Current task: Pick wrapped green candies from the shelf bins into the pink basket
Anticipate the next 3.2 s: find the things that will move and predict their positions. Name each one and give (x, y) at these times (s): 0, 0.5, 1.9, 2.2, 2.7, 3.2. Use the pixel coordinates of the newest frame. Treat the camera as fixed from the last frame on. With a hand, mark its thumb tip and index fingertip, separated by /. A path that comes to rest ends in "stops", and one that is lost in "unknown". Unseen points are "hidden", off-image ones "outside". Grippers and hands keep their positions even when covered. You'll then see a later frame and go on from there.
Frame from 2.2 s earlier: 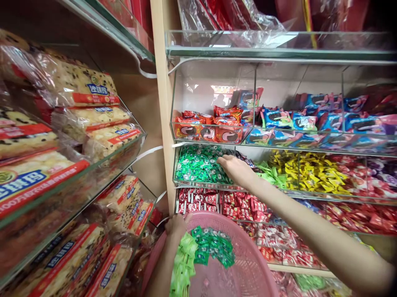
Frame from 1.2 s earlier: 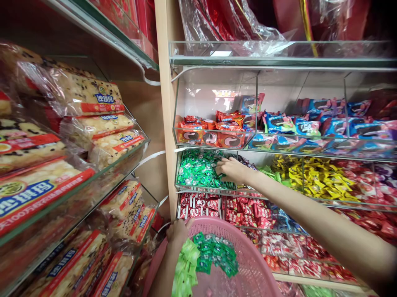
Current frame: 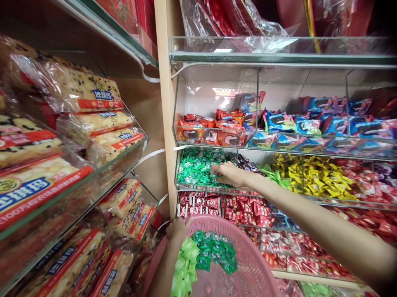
handful of green wrapped candies: (216, 175) (218, 176) (215, 172) (198, 174) (199, 174) (203, 173)
right hand: (217, 181)/(211, 176) (219, 178)/(216, 178) (214, 178)/(212, 175) (196, 177)/(194, 174) (196, 178)/(190, 169) (198, 177)/(196, 171)

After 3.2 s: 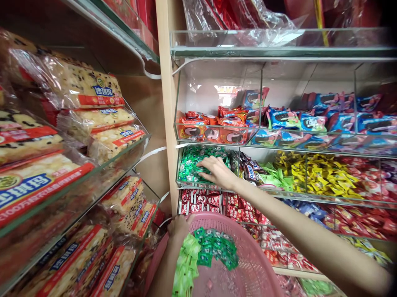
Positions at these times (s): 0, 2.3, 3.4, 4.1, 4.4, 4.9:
pink plastic basket: (213, 264) (214, 279) (214, 279) (215, 275) (214, 271) (212, 264)
handful of green wrapped candies: (204, 171) hidden (218, 253) (210, 244) hidden hidden

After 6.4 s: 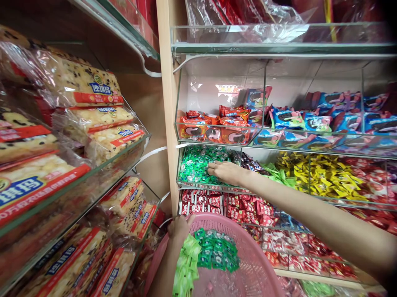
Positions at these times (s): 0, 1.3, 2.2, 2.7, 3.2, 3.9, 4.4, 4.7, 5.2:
handful of green wrapped candies: (212, 173) (209, 173) (212, 167) (219, 164) (215, 173) (217, 176) (220, 170) (218, 175) (217, 177)
right hand: (217, 173)/(210, 174) (215, 175)/(208, 176) (208, 175)/(207, 168) (217, 172)/(215, 166) (216, 181)/(210, 174) (219, 180)/(211, 175) (221, 174)/(220, 174) (220, 181)/(219, 180) (218, 182)/(216, 181)

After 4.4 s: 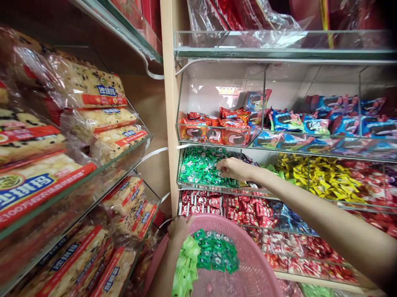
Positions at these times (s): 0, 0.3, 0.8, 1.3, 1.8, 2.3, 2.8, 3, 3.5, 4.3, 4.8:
pink plastic basket: (213, 266) (213, 265) (213, 265) (213, 266) (212, 265) (213, 266) (213, 266) (212, 265) (213, 265) (213, 266) (215, 276)
handful of green wrapped candies: (220, 171) (218, 176) (216, 177) (216, 178) (216, 171) (216, 178) (216, 177) (216, 177) (214, 162) (203, 173) (209, 173)
right hand: (220, 175)/(220, 175) (219, 182)/(219, 181) (218, 182)/(216, 182) (215, 182)/(213, 182) (213, 176)/(212, 175) (215, 182)/(212, 180) (214, 182)/(212, 180) (216, 183)/(213, 182) (211, 168)/(209, 166) (201, 176)/(197, 169) (204, 177)/(197, 170)

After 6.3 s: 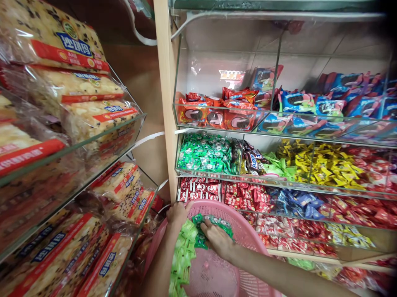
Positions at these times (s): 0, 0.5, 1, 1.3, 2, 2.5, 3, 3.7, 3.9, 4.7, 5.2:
pink plastic basket: (211, 258) (211, 258) (211, 259) (211, 258) (211, 257) (211, 257) (211, 257) (210, 251) (209, 247) (210, 242) (209, 241)
right hand: (213, 239)/(202, 232) (202, 247)/(201, 231) (207, 238)/(204, 235) (207, 236)/(203, 234) (202, 235)/(198, 231) (201, 236)/(201, 236) (206, 238)/(202, 231) (198, 191)/(198, 192) (198, 160)/(200, 162) (181, 154)/(187, 154) (186, 151)/(188, 153)

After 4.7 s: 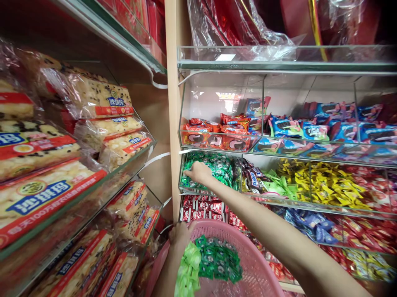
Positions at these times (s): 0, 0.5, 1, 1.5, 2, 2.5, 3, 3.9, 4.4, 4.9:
pink plastic basket: (216, 270) (215, 268) (215, 269) (215, 270) (216, 271) (215, 265) (215, 268) (215, 275) (216, 286) (216, 286)
handful of green wrapped candies: (187, 171) (190, 170) (197, 172) (195, 174) (194, 179) (192, 179) (189, 172) (192, 173) (219, 240) hidden
right hand: (185, 171)/(191, 172) (189, 169)/(192, 171) (197, 174)/(197, 175) (196, 177)/(194, 175) (186, 183)/(197, 181) (188, 184)/(194, 182) (185, 176)/(190, 173) (190, 177)/(194, 174) (218, 243)/(213, 235) unknown

